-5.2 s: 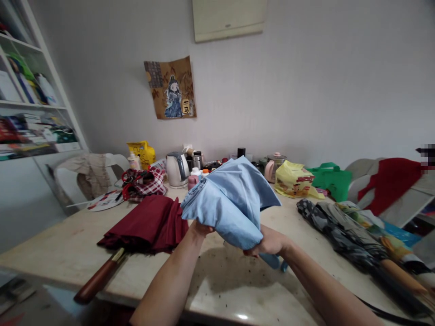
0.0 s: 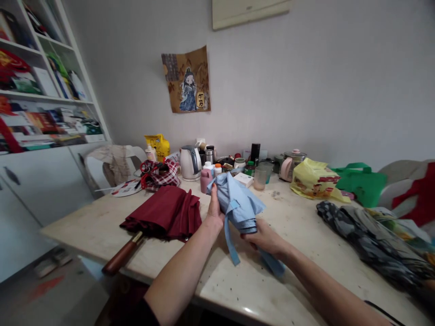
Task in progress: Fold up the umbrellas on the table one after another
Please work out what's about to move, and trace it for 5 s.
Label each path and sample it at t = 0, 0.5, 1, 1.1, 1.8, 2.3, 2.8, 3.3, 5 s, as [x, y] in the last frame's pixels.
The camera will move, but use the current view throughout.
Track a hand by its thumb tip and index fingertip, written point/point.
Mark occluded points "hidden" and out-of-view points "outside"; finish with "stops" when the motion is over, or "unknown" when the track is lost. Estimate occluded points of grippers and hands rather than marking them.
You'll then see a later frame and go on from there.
light blue folding umbrella: [238, 206] [243, 199] [243, 198] [245, 199] [248, 198] [244, 199] [245, 197] [241, 223] [239, 218]
right hand: [244, 238]/[248, 235] [255, 228]/[260, 229] [254, 225]/[256, 222] [253, 225]/[254, 217] [264, 225]/[262, 212] [262, 226]/[260, 213] [256, 224]/[255, 215] [251, 256]/[249, 254] [252, 222]/[244, 208]

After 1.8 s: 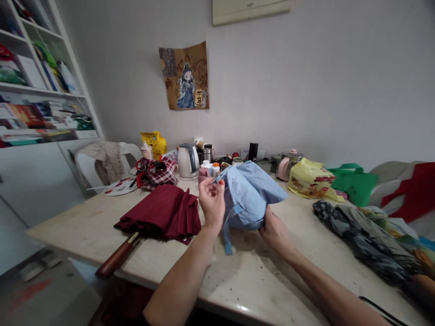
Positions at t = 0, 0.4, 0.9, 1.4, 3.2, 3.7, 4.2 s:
light blue folding umbrella: [247, 197] [244, 198] [244, 197] [241, 223] [239, 218] [239, 213] [264, 212]
left hand: [223, 181]/[214, 179] [205, 184]/[206, 184] [235, 188]/[236, 189] unknown
right hand: [263, 224]/[261, 211] [261, 226]/[258, 213] [255, 224]/[254, 215] [252, 257]/[250, 254] [252, 222]/[245, 208] [269, 207]/[271, 215] [263, 208]/[287, 178]

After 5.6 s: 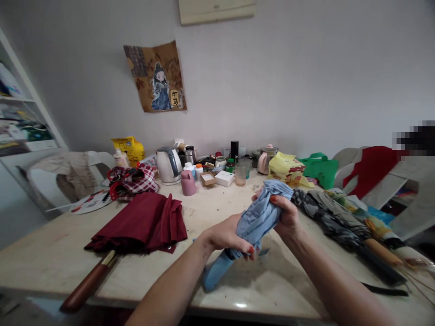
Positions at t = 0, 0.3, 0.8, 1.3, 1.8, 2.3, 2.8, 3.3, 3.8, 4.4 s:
light blue folding umbrella: [254, 225] [253, 216] [255, 226] [257, 233] [251, 226] [251, 225] [256, 227] [251, 226] [242, 223] [213, 208]
left hand: [255, 252]/[258, 231] [252, 236]/[248, 209] [263, 251]/[260, 225] [260, 255]/[269, 252] [261, 248]/[258, 237] [268, 233]/[248, 197] [263, 251]/[263, 241] [248, 253]/[263, 244] [242, 244]/[255, 236] [217, 207]/[216, 208]
right hand: [268, 195]/[261, 195] [254, 193]/[259, 193] [258, 195]/[257, 194] [264, 198]/[258, 195] [250, 194]/[259, 191] [250, 194]/[258, 195] [251, 200]/[257, 194] [266, 209]/[246, 193] [245, 215]/[249, 214] [246, 205]/[239, 204]

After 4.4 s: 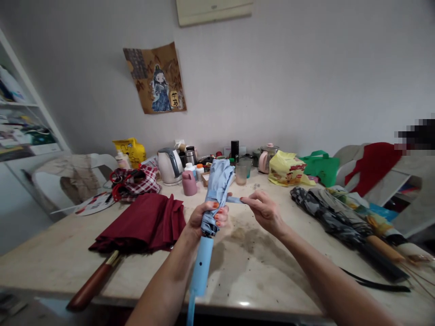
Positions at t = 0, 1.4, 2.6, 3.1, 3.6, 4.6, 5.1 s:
light blue folding umbrella: [213, 206] [225, 202] [216, 195] [290, 191] [337, 207] [356, 225] [356, 225]
maroon umbrella with wooden handle: [139, 227] [139, 227] [139, 227] [139, 227] [139, 227] [161, 216] [260, 284]
left hand: [217, 206]/[217, 207] [234, 214]/[228, 201] [222, 195]/[216, 195] [233, 205]/[228, 199] [232, 211]/[229, 198] [112, 275]/[117, 272] [229, 201]/[226, 203]
right hand: [247, 204]/[240, 203] [237, 210]/[238, 214] [224, 232]/[222, 205] [301, 207]/[296, 191] [341, 214]/[344, 203] [262, 252]/[252, 238] [250, 250]/[237, 222]

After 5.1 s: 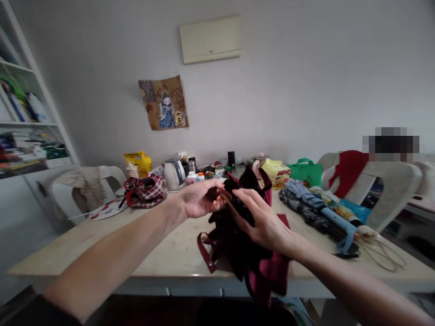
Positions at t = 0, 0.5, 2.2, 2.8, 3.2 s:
maroon umbrella with wooden handle: [246, 237] hidden [318, 136] [259, 174] [273, 195]
left hand: [225, 187]/[223, 188] [226, 175]/[225, 173] [237, 243]/[240, 241] [240, 204]/[242, 182] [188, 168]/[192, 164]

